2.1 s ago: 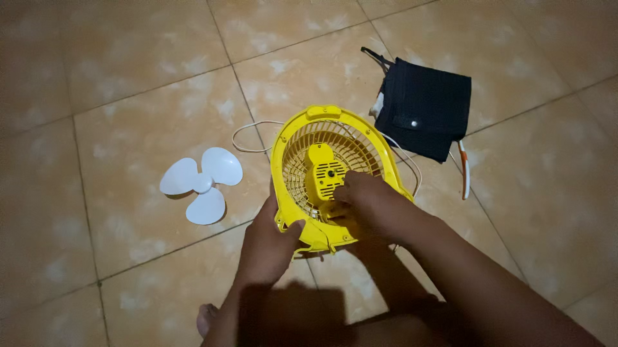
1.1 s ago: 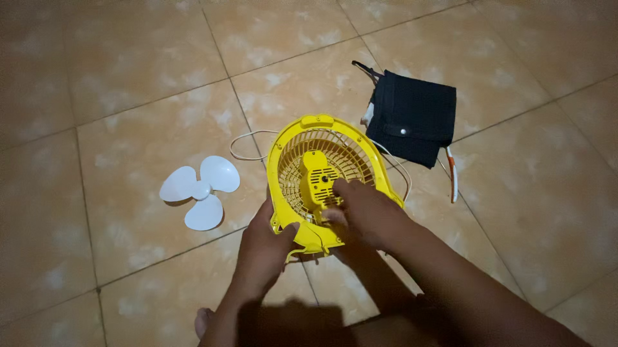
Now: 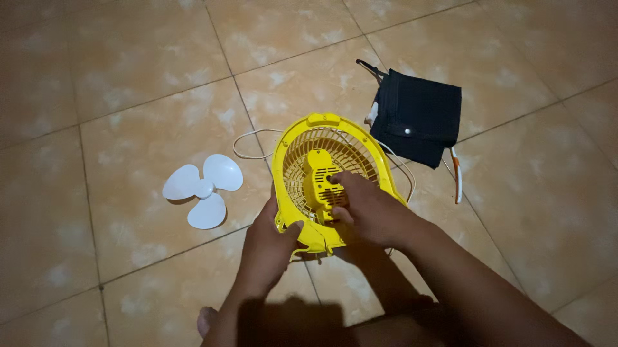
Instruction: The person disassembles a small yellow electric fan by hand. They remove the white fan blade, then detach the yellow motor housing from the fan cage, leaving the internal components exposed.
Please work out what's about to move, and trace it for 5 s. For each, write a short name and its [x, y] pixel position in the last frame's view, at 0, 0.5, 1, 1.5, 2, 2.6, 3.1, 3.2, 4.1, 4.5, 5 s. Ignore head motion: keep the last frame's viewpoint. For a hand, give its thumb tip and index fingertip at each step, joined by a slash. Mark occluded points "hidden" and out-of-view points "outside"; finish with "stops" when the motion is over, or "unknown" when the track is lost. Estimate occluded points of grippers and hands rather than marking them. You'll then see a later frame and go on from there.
left hand: [300, 224]/[289, 194] [301, 225]/[291, 193] [298, 225]/[288, 199] [299, 224]/[288, 200] [299, 225]/[285, 195] [298, 227]/[288, 196] [300, 227]/[284, 195] [298, 227]/[280, 192] [319, 209]/[302, 168] [318, 203]/[308, 168] [317, 198]/[303, 168]
right hand: [335, 214]/[336, 181] [340, 206]/[347, 184] [343, 210]/[337, 194] [349, 205]/[341, 184] [351, 207]/[342, 178] [349, 209]/[349, 187] [348, 204]/[349, 187] [351, 192]/[355, 185] [352, 173]/[351, 175] stops

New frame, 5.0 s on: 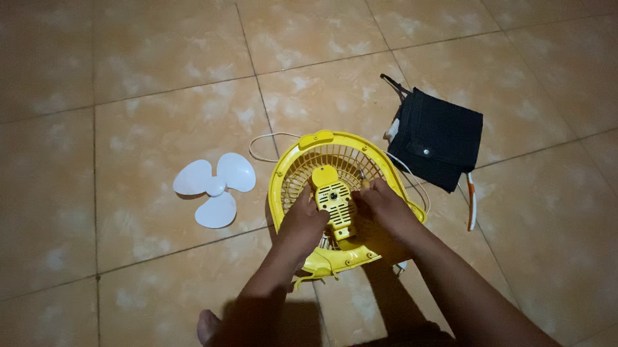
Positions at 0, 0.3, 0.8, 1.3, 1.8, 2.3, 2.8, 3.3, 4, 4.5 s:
small screwdriver: [366, 184] [362, 185] [361, 182] [357, 183] [360, 186] [366, 180] [364, 180] [368, 231] [358, 227] hidden
left hand: [326, 214]/[313, 181] [323, 211]/[312, 185] [322, 207]/[315, 185] [322, 208]/[320, 186] [325, 207]/[328, 181] [323, 205]/[320, 184] stops
right hand: [364, 191]/[361, 196] [355, 190]/[353, 193] [356, 191]/[354, 194] [355, 191]/[353, 197] [357, 193]/[357, 200] [363, 188]/[363, 194] [363, 190]/[367, 190] [378, 237]/[372, 226] [364, 235]/[358, 224] [358, 236]/[352, 217]

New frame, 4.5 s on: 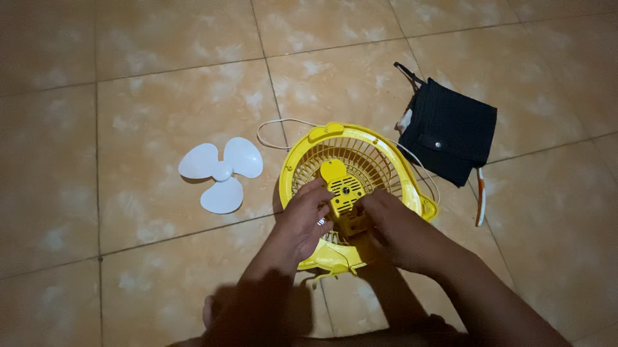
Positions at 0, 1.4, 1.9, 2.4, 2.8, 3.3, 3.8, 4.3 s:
right hand: [366, 233]/[360, 213] [381, 216]/[387, 201] [383, 219]/[383, 205] [381, 223]/[379, 206] [368, 229]/[364, 207] [372, 225]/[377, 206] [377, 231]/[372, 206] [375, 168]/[364, 177]

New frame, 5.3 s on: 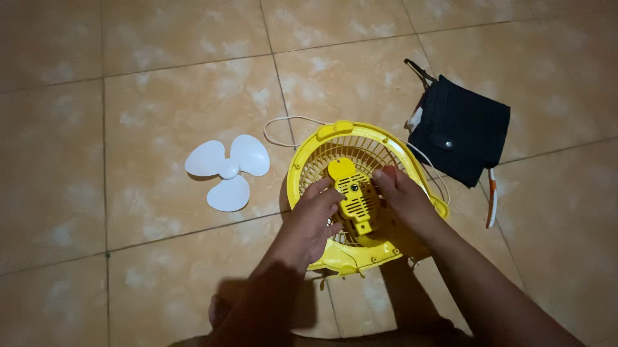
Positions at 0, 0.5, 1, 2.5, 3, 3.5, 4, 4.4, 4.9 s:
small screwdriver: [386, 174] [385, 174] [390, 173] [352, 137] [333, 144] [332, 143] hidden hidden hidden
right hand: [375, 173]/[373, 187] [372, 173]/[365, 182] [381, 168]/[369, 175] [345, 144]/[350, 130] [334, 146]/[329, 134] [334, 150]/[328, 132] [340, 147]/[344, 132] [345, 146]/[353, 129] [341, 153]/[339, 128]

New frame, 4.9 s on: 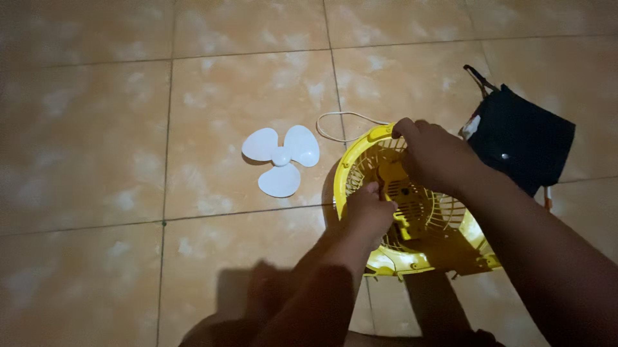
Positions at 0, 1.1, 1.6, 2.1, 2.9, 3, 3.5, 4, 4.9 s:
yellow fan cage body: [406, 199] [406, 199] [398, 204] [398, 204] [398, 204] [398, 204] [398, 204] [400, 202] [411, 219]
yellow slotted motor cover: [402, 199] [416, 191] [446, 191] [476, 199] [571, 228] [548, 228] [518, 240] stops
small screwdriver: hidden [465, 140] [477, 181] [507, 178] [600, 220] [575, 219] [534, 222] [566, 218] [442, 197]
left hand: [395, 205]/[382, 185] [402, 197]/[391, 174] [417, 195]/[405, 166] [430, 202]/[421, 168] [370, 178]/[367, 163] [369, 180]/[369, 165] [363, 173]/[365, 155] [337, 184]/[323, 154] [344, 219]/[333, 197]
right hand: [398, 155]/[398, 130] [475, 145]/[475, 148] [446, 194]/[461, 186] [468, 196]/[494, 199] [562, 232]/[579, 233] [540, 233]/[557, 234] [515, 245]/[531, 243] [544, 223]/[546, 230] [442, 202]/[448, 203]

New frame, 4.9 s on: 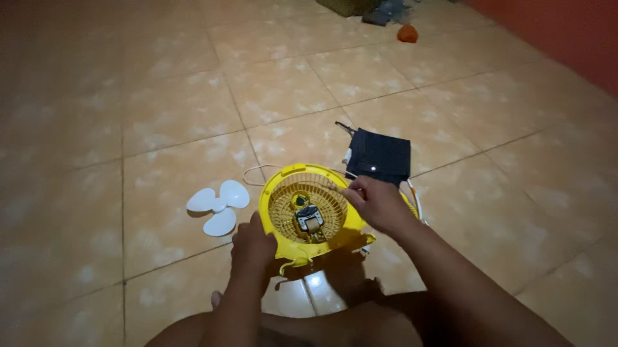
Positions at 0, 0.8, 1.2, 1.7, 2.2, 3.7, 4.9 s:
yellow fan cage body: [307, 212] [278, 214] stops
small screwdriver: [345, 191] hidden hidden [317, 183] [321, 190] [318, 198] [323, 198]
left hand: [274, 234]/[262, 218] [224, 174]/[215, 151] [220, 172]/[208, 148] [258, 225]/[261, 206] [289, 222]/[289, 210] [258, 210]/[252, 199] [262, 206]/[262, 190]
right hand: [345, 195]/[353, 194] outside [192, 344]/[190, 337] [316, 186]/[320, 176] [318, 190]/[321, 188] [320, 195]/[324, 190] [325, 191]/[322, 179]

